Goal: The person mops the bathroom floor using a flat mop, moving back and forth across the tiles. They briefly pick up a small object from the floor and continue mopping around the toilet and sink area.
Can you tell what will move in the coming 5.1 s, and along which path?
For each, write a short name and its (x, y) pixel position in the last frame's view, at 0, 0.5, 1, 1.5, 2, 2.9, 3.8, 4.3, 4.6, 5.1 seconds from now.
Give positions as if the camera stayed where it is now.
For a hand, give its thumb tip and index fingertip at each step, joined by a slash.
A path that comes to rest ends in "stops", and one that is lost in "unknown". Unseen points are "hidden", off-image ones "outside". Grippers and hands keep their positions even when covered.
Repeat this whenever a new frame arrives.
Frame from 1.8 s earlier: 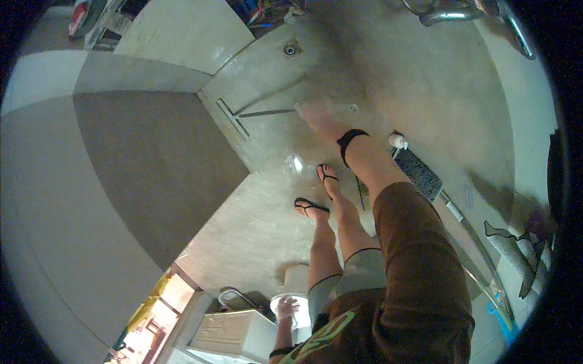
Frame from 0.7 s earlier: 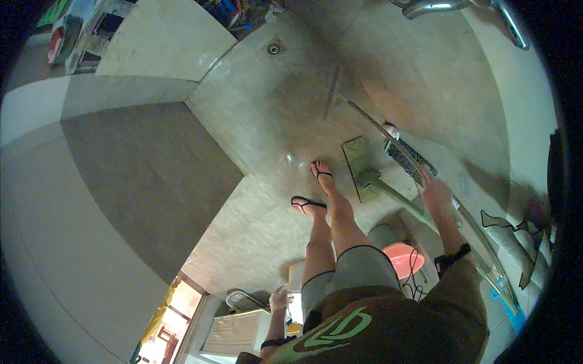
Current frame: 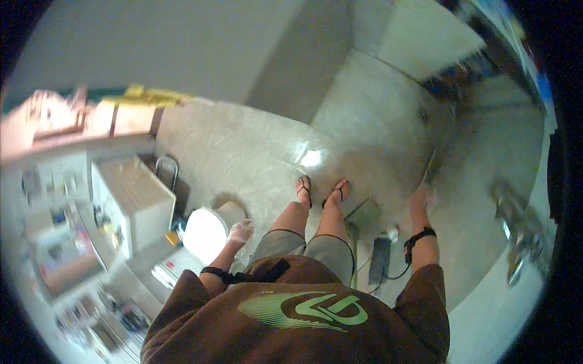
metal-handled floor squeegee: (428, 168) (425, 168) (335, 170) (258, 206) (239, 256) (217, 278) stops
green flat mop: (355, 238) (355, 238) (355, 238) (355, 238) (355, 238) (358, 338) (330, 357) (351, 339) (341, 329) (268, 280)
left hand: (251, 228)/(252, 224) (265, 259)/(264, 255) (252, 263)/(251, 259) (258, 280)/(262, 278) (320, 300)/(323, 298) (350, 359)/(358, 355) outside outside/(350, 361) (335, 361)/(339, 356) (231, 291)/(238, 295)
right hand: (418, 193)/(420, 191) (435, 205)/(441, 199) (362, 206)/(362, 196) (241, 230)/(242, 227) (208, 278)/(215, 279) (223, 268)/(225, 260) (236, 303)/(240, 302) (228, 289)/(232, 287) (206, 260)/(210, 259) (169, 292)/(184, 287)

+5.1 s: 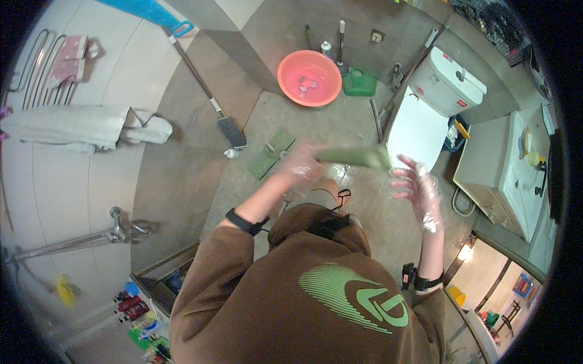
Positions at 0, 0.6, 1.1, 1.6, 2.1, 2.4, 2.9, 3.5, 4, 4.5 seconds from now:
green flat mop: (305, 159) (300, 182) (302, 188) (254, 223) (236, 239) (245, 226) (255, 204) (257, 194) (266, 216) (249, 226)
left hand: (330, 169)/(327, 153) (294, 170)/(292, 173) (293, 175)/(302, 178) (243, 215)/(247, 219) (223, 237)/(227, 241) (235, 223)/(239, 226) (251, 197)/(252, 197) (262, 190)/(261, 190) (262, 214)/(265, 212) (250, 218)/(254, 216)
right hand: (419, 165)/(403, 157) (329, 218)/(334, 221) (370, 234)/(366, 214) (340, 210)/(332, 201) (310, 211)/(317, 197) (297, 197)/(298, 188) (316, 159)/(315, 149) (313, 136)/(311, 130) (307, 186)/(308, 178) (277, 202)/(282, 185)

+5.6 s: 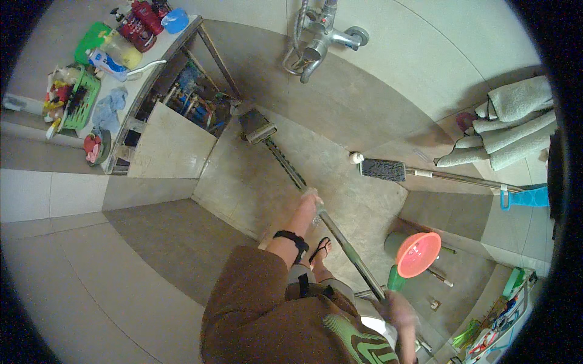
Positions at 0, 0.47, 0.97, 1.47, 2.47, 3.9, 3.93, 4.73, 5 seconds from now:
green flat mop: (317, 207) (316, 224) (321, 224) (326, 237) (386, 228) outside outside outside outside
left hand: (314, 190)/(315, 193) (278, 171)/(279, 172) (310, 202)/(305, 197) (268, 179)/(267, 168) (394, 237)/(393, 218) (271, 359)/(269, 358) (267, 361)/(265, 361) outside outside
right hand: (373, 303)/(384, 302) (416, 356)/(422, 345) (377, 298)/(387, 294) (441, 358)/(440, 350) (467, 265)/(467, 244) outside outside outside outside

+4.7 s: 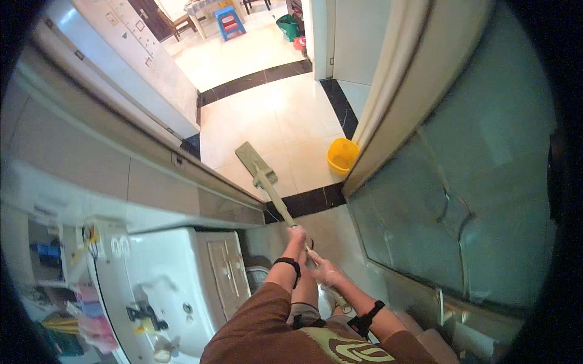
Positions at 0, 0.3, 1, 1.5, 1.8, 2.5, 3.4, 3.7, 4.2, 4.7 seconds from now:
green flat mop: (290, 221) (273, 177) (323, 125) (281, 84) (251, 79) (245, 83) (289, 33) (297, 25) (295, 21) (261, 24)
left hand: (303, 226)/(301, 229) (283, 182)/(281, 185) (337, 138)/(336, 140) (286, 89)/(286, 90) (258, 86)/(258, 86) (261, 90)/(259, 92) (306, 52)/(306, 53) (306, 45)/(306, 46) (300, 40)/(304, 48) (278, 48)/(278, 49)
right hand: (311, 269)/(309, 250) (291, 215)/(295, 201) (335, 147)/(340, 141) (289, 95)/(287, 98) (261, 92)/(258, 90) (281, 67)/(286, 68) outside/(323, 1) outside outside outside

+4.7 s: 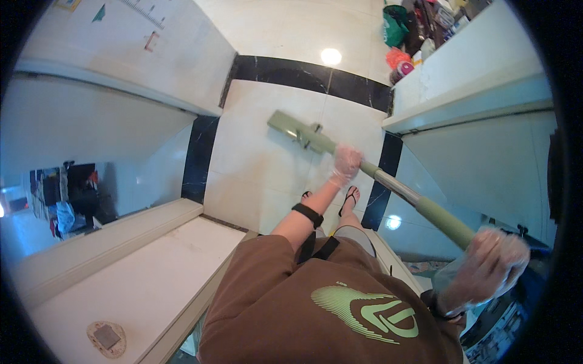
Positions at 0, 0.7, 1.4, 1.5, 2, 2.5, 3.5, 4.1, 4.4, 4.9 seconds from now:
green flat mop: (357, 162) (296, 61) (299, 91) (308, 80) (276, 66) (285, 134) (360, 60) (351, 130) (366, 113) (383, 88)
left hand: (359, 156)/(358, 156) (306, 62)/(307, 66) (301, 106)/(305, 109) (309, 94)/(313, 99) (276, 64)/(282, 69) (280, 121)/(282, 124) (365, 47)/(361, 48) (345, 121)/(344, 123) (363, 101)/(360, 102) (378, 70)/(384, 79)
right hand: (502, 249)/(496, 247) outside outside outside outside (301, 12)/(317, 12) outside (397, 6)/(400, 9) outside outside

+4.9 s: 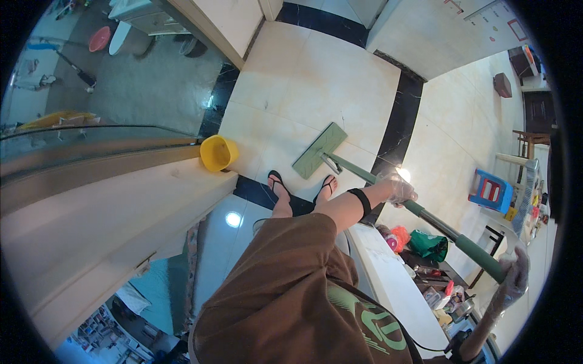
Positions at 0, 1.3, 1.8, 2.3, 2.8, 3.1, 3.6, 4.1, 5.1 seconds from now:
green flat mop: (401, 197) (396, 177) (440, 197) (425, 169) (333, 177) (356, 174) (369, 196) (292, 125) (240, 97)
left hand: (411, 201)/(402, 206) (397, 184)/(401, 180) (441, 203)/(439, 202) (426, 172)/(425, 171) (344, 181)/(340, 181) (362, 177)/(358, 176) (378, 200)/(377, 199) (317, 135)/(313, 132) (268, 91)/(271, 100)
right hand: (513, 262)/(515, 251) (485, 294)/(497, 267) (492, 291)/(501, 270) (512, 228)/(514, 217) (409, 262)/(411, 249) (448, 270)/(451, 248) (450, 290)/(451, 272) (430, 159)/(446, 97) (192, 59)/(200, 50)

